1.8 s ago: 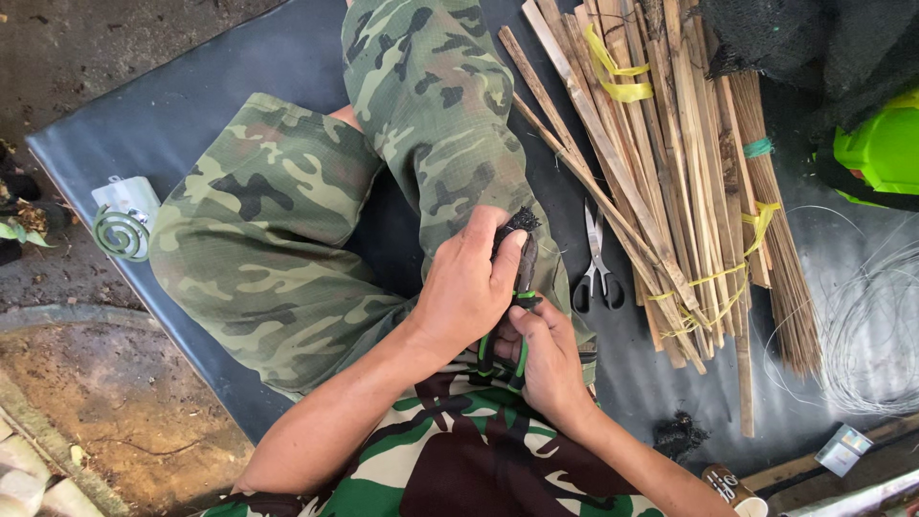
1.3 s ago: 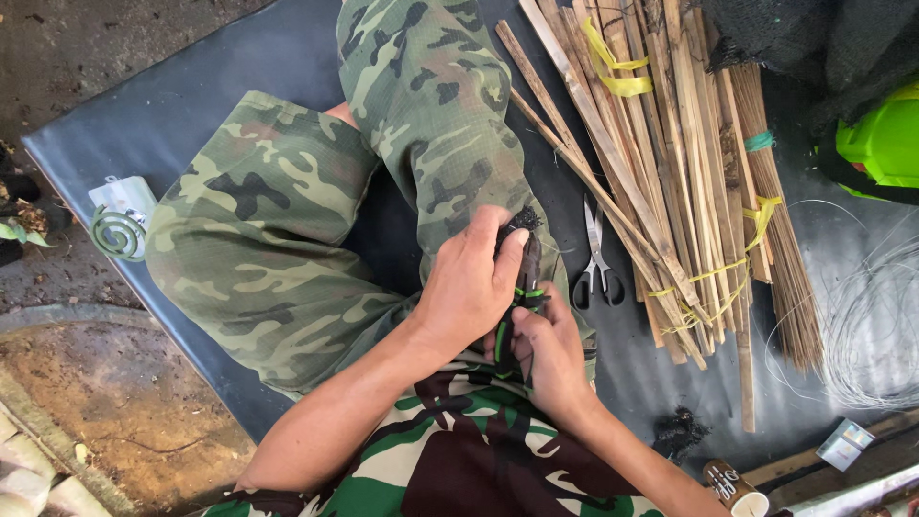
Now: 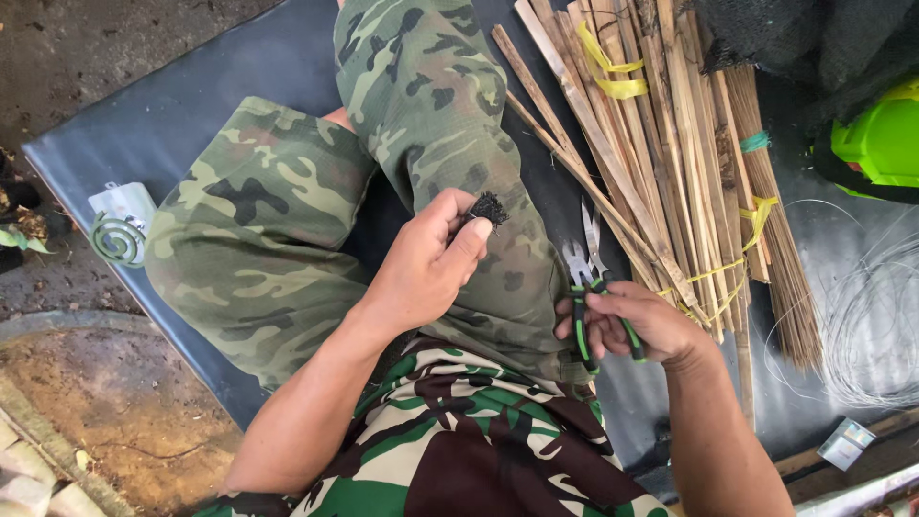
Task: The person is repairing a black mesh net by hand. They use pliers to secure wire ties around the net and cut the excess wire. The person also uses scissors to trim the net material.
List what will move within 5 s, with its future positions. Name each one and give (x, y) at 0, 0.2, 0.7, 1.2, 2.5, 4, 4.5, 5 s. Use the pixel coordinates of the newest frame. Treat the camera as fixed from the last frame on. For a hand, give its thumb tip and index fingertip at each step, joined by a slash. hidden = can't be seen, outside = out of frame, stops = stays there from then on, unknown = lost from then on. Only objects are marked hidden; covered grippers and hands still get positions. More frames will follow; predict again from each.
rolled black mesh net: (481, 215) (467, 223) (423, 240) (391, 226) (365, 217) (414, 267) (416, 258) (413, 247)
green and black pliers: (589, 292) (582, 302) (491, 302) (480, 275) (422, 285) (511, 290) (508, 285) (496, 283)
left hand: (485, 227)/(484, 229) (472, 234)/(473, 235) (425, 256)/(430, 260) (397, 240)/(403, 237) (371, 227)/(361, 214) (417, 281)/(426, 281) (419, 268)/(423, 269) (416, 257)/(417, 262)
right hand: (591, 297)/(565, 315) (579, 309)/(548, 318) (491, 329)/(485, 322) (474, 300)/(467, 269) (417, 302)/(421, 299) (525, 328)/(513, 271) (517, 323)/(527, 273) (497, 325)/(512, 281)

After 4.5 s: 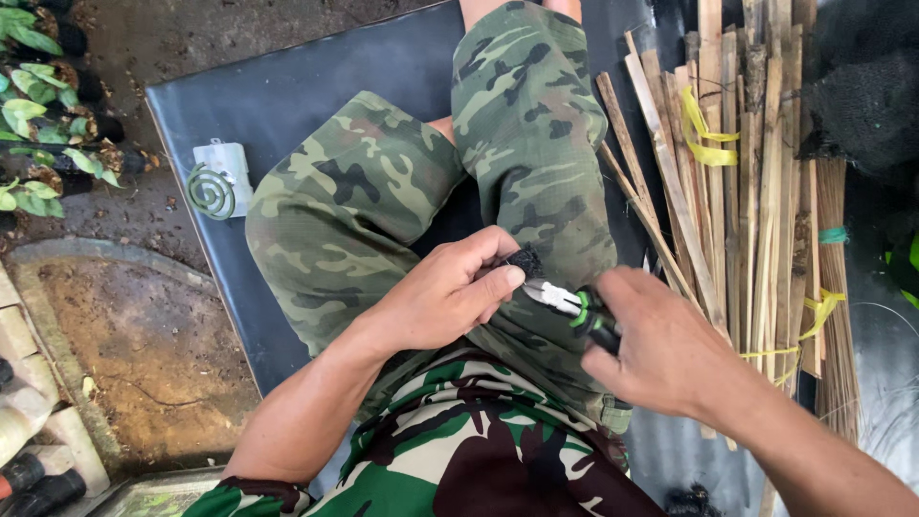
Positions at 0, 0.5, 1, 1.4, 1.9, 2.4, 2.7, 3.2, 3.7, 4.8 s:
rolled black mesh net: (517, 264) (514, 253) (522, 252) (521, 262) (529, 257) (524, 249) (522, 245) (513, 257) (436, 321) (447, 321)
green and black pliers: (586, 310) (573, 306) (575, 303) (589, 302) (602, 291) (597, 286) (591, 285) (586, 299) (588, 315) (547, 318)
left hand: (521, 274)/(518, 275) (517, 263)/(512, 268) (525, 263)/(520, 266) (524, 267)/(522, 273) (528, 265)/(525, 271) (526, 260)/(521, 263) (522, 255)/(519, 258) (530, 264)/(522, 265) (488, 250)/(486, 251) (495, 263)/(506, 267)
right hand: (589, 348)/(606, 303) (567, 346)/(588, 308) (572, 332)/(609, 310) (588, 329)/(622, 306) (600, 325)/(640, 287) (595, 314)/(629, 291) (592, 320)/(616, 285) (581, 325)/(629, 304) (577, 346)/(603, 331) (539, 351)/(549, 348)

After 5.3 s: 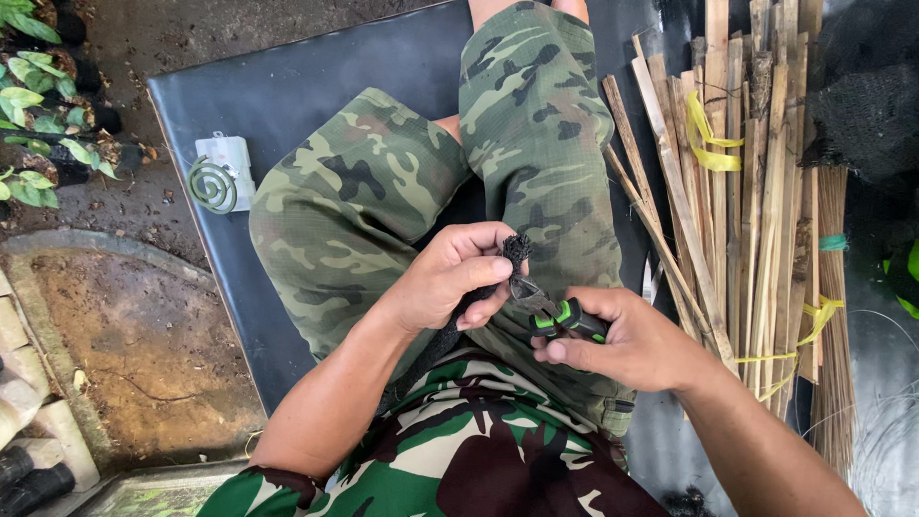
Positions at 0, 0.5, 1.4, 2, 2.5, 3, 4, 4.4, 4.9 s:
rolled black mesh net: (452, 322) (454, 324) (454, 329) (527, 262) (532, 261) (537, 263) (538, 257) (522, 257) (522, 261)
green and black pliers: (554, 317) (554, 320) (551, 323) (595, 308) (603, 303) (606, 307) (601, 302) (600, 297) (614, 294)
left hand: (505, 264)/(514, 271) (504, 268)/(518, 277) (509, 270)/(525, 279) (533, 277)/(537, 275) (541, 270)/(541, 270) (544, 277)/(544, 272) (542, 268)/(545, 262) (546, 285)/(542, 259) (542, 283)/(543, 255)
right hand: (550, 354)/(543, 343) (559, 357)/(544, 343) (559, 351)/(540, 349) (598, 346)/(603, 304) (593, 333)/(641, 306) (589, 346)/(638, 314) (596, 323)/(644, 315) (605, 317)/(611, 275) (595, 311)/(602, 288)

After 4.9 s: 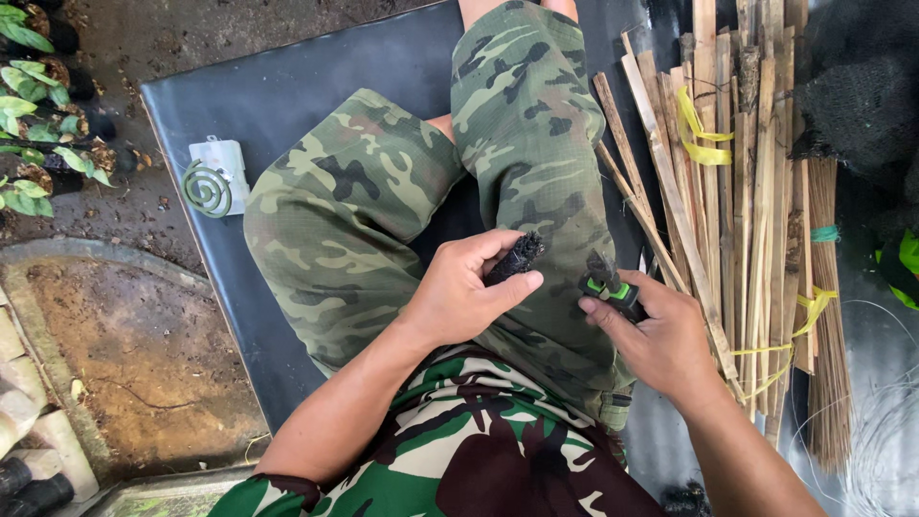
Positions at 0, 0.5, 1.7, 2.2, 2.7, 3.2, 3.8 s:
rolled black mesh net: (514, 258) (512, 255) (445, 314) (455, 282) (434, 207) (411, 124) (385, 130)
green and black pliers: (607, 289) (606, 285) (572, 292) (621, 245) (625, 287) (631, 335) hidden
left hand: (535, 280)/(535, 252) (525, 270)/(528, 237) (500, 247)/(517, 207) (486, 173)/(507, 131) unknown
right hand: (589, 307)/(596, 284) (588, 302)/(593, 284) (546, 296)/(570, 238) (595, 249)/(621, 199) (620, 240)/(616, 236) (471, 249)/(455, 228) (456, 264)/(488, 199)

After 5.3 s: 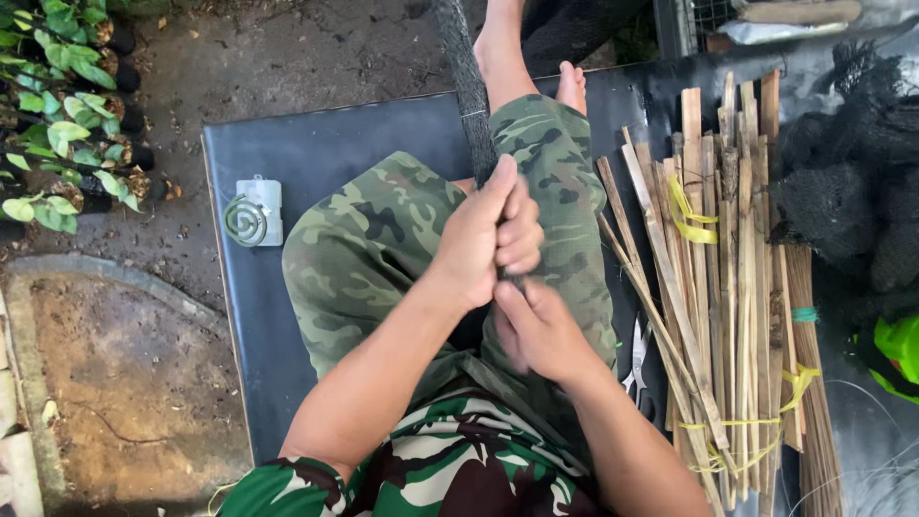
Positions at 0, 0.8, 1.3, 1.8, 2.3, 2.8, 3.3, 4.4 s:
rolled black mesh net: (481, 144) (469, 146) (474, 145) (469, 145) (454, 142) (459, 142) (455, 138) (390, 186)
left hand: (504, 163)/(505, 220) (506, 171)/(500, 224) (519, 182)/(501, 233) (495, 166)/(491, 228) (501, 168)/(490, 225) (500, 161)/(489, 223) (486, 165)/(492, 220) (489, 297)/(455, 288)
right hand: (505, 285)/(508, 317) (513, 282)/(511, 312) (511, 293)/(505, 317) (515, 284)/(509, 325) (512, 286)/(510, 304) (507, 278)/(511, 300) (511, 277)/(512, 314) (516, 293)/(535, 306)

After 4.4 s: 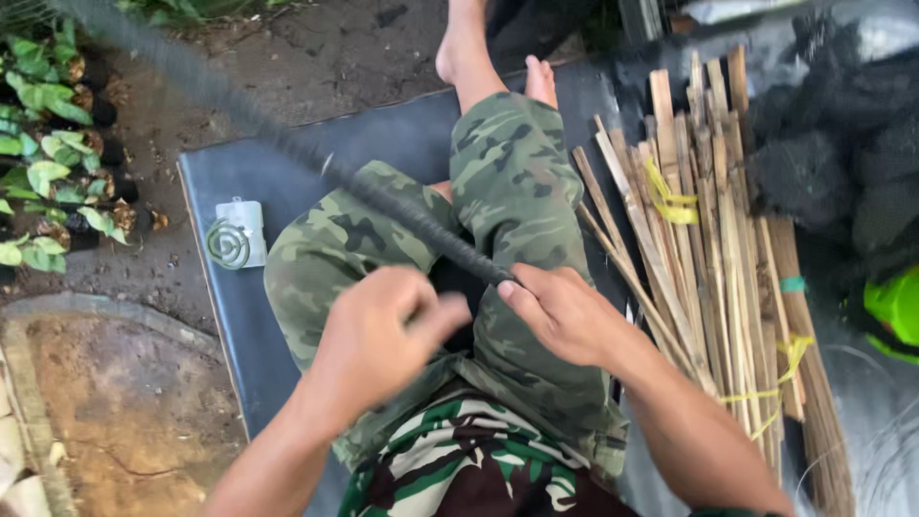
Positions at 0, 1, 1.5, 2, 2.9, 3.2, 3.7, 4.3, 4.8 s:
rolled black mesh net: (366, 191) (456, 318) (460, 311) (453, 313) (488, 298) (475, 287) (479, 293) (477, 297) (559, 286)
left hand: (473, 297)/(438, 290) (488, 316)/(484, 318) (488, 309)/(481, 313) (483, 306)/(478, 305) (486, 305)/(488, 307) (471, 295)/(474, 296) (480, 297)/(481, 297) (496, 269)/(496, 275) (549, 293)/(550, 275)
right hand: (501, 291)/(521, 302) (596, 226)/(592, 214) (514, 281)/(516, 276) (519, 311)/(511, 255) (657, 302)/(654, 305) (595, 360)/(602, 361) (572, 270)/(565, 266) (582, 269)/(585, 264) (568, 302)/(563, 300)

